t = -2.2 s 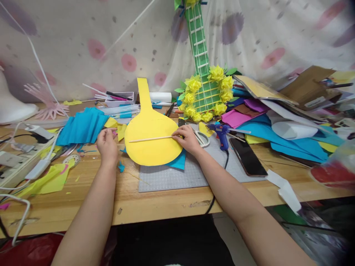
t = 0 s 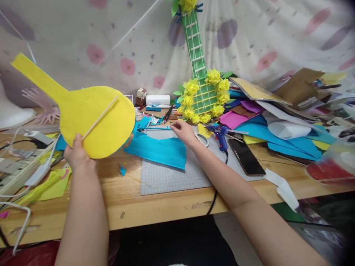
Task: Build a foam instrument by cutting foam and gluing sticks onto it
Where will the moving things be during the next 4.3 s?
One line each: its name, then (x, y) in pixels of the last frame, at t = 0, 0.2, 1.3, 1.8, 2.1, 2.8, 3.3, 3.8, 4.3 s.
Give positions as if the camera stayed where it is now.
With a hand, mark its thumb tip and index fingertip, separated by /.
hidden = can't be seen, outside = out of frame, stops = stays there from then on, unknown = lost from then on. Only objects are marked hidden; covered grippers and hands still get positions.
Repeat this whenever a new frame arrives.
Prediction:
yellow foam banjo-shaped cutout: (92, 117) (91, 119) (149, 126) (152, 129) (152, 130) (152, 130) (152, 130) (152, 130) (149, 134)
pale pink stick: (99, 120) (100, 121) (155, 132) (155, 137) (157, 138) (157, 138) (154, 137) (155, 140) (151, 141)
blue stick: (158, 129) (158, 129) (168, 115) (154, 148) (154, 145) (160, 144) stops
left hand: (82, 135)/(76, 131) (81, 136)/(73, 133) (137, 134)/(130, 131) (133, 135)/(126, 130) (154, 147)/(154, 146) (149, 146)/(149, 147) (147, 148)/(145, 140) (142, 145)/(143, 143) (139, 145)/(138, 143)
right hand: (171, 126)/(171, 127) (160, 126)/(159, 127) (169, 118)/(167, 117) (157, 147)/(154, 148) (158, 146)/(155, 146) (180, 138)/(179, 138) (179, 137)/(179, 137) (180, 136)/(180, 137) (178, 137)/(176, 135)

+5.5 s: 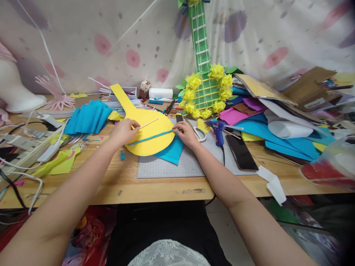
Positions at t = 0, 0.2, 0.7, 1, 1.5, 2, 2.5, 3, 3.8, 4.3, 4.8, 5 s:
pale pink stick: (143, 126) (143, 127) (133, 132) (133, 132) (133, 132) (133, 132) hidden hidden hidden hidden hidden hidden
blue stick: (151, 138) (151, 138) (151, 138) (152, 138) (150, 135) (146, 136) (151, 139) (153, 138) (151, 130) (149, 133) (144, 126) (145, 127)
white-handled scissors: (197, 132) (197, 132) (197, 132) (193, 132) (194, 132) (194, 132) (193, 133) (199, 133) (193, 134) (191, 124) (162, 128) (162, 128)
left hand: (139, 128)/(139, 129) (141, 124)/(141, 126) (156, 131)/(154, 131) (160, 131)/(158, 130) (165, 126)/(164, 126) (163, 132)/(161, 133) (167, 135)/(164, 134) (169, 133)/(168, 132) (163, 124)/(163, 125) (162, 120)/(162, 122) (154, 121)/(153, 122) (155, 122)/(153, 123)
right hand: (174, 130)/(172, 130) (178, 129)/(176, 129) (183, 129)/(181, 129) (190, 130)/(190, 129) (191, 133)/(197, 133) (192, 132)/(197, 134) (192, 135)/(197, 132) (176, 131)/(175, 128) (192, 136)/(199, 131) (185, 128)/(189, 122) (157, 140)/(161, 128) (158, 139)/(162, 131)

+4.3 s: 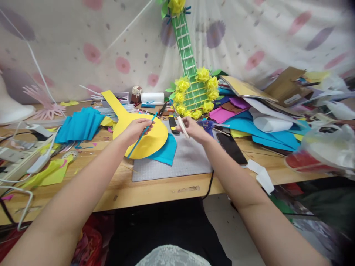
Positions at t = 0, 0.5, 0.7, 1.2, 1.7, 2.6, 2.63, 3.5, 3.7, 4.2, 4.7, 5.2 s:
blue stick: (142, 136) (137, 130) (137, 130) (133, 135) (136, 132) (141, 131) (141, 131) (138, 129) (138, 134) (150, 137) (147, 143) (146, 144)
white-handled scissors: (182, 125) (154, 130) (154, 130) (154, 129) (156, 131) (160, 129) (160, 129) (183, 131) (184, 132) (189, 134) stops
left hand: (154, 123)/(154, 125) (146, 125)/(145, 125) (147, 125)/(146, 126) (146, 124)/(144, 122) (148, 124)/(148, 126) (151, 124)/(151, 132) (151, 123)/(151, 131) (152, 125)/(154, 122) (159, 124)/(156, 125) (164, 132)/(164, 127) (151, 143)/(148, 141) (151, 143)/(148, 141)
right hand: (176, 129)/(180, 123) (151, 142)/(154, 130) (151, 142)/(154, 134) (154, 136)/(157, 134) (155, 137)/(157, 134) (158, 133)/(162, 132) (158, 133)/(162, 132) (179, 133)/(184, 132) (182, 135)/(186, 133) (165, 132)/(166, 125) (165, 135)/(161, 133) (167, 135)/(164, 133)

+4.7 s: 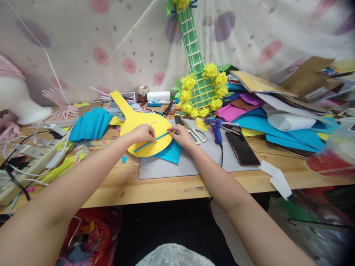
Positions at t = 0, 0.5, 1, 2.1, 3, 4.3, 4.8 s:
pale pink stick: (153, 123) (153, 123) (153, 123) (153, 123) (138, 131) (152, 134) (150, 134)
left hand: (156, 142)/(153, 139) (156, 142)/(153, 139) (157, 142)/(154, 140) (158, 142)/(154, 139) (153, 126)/(147, 127) (153, 135)/(149, 136) (150, 134)/(146, 135)
right hand: (170, 133)/(166, 132) (172, 133)/(169, 132) (170, 134)/(169, 133) (170, 133)/(169, 131) (164, 136)/(162, 137) stops

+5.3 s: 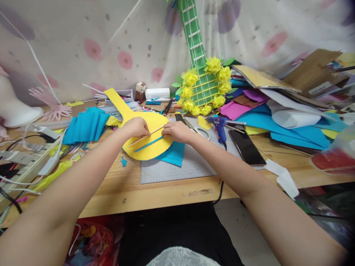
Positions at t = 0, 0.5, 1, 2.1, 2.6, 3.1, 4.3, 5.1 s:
right hand: (165, 135)/(164, 137) (163, 135)/(164, 137) (167, 136)/(162, 136) (167, 123)/(165, 122) stops

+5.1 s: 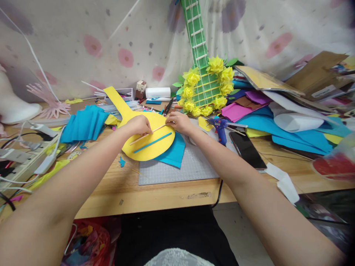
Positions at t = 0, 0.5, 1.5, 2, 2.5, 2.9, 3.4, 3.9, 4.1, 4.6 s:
pale pink stick: (150, 133) (150, 133) (140, 134) (138, 137) (133, 144) (140, 130) (141, 134) (143, 134) (142, 134) (140, 131)
white-handled scissors: (192, 140) (192, 140) (193, 135) (193, 133) (185, 132) (176, 130) (159, 133) stops
left hand: (152, 133)/(149, 134) (152, 134)/(149, 134) (160, 129)/(157, 134) (147, 127)/(143, 131) (147, 127)/(146, 130) (150, 121)/(151, 125) (149, 125)/(151, 127) (149, 127)/(151, 131) (150, 126)/(152, 130) (148, 126)/(149, 130)
right hand: (167, 123)/(165, 124) (167, 123)/(165, 124) (166, 125)/(165, 124) (192, 138)/(196, 133) unknown

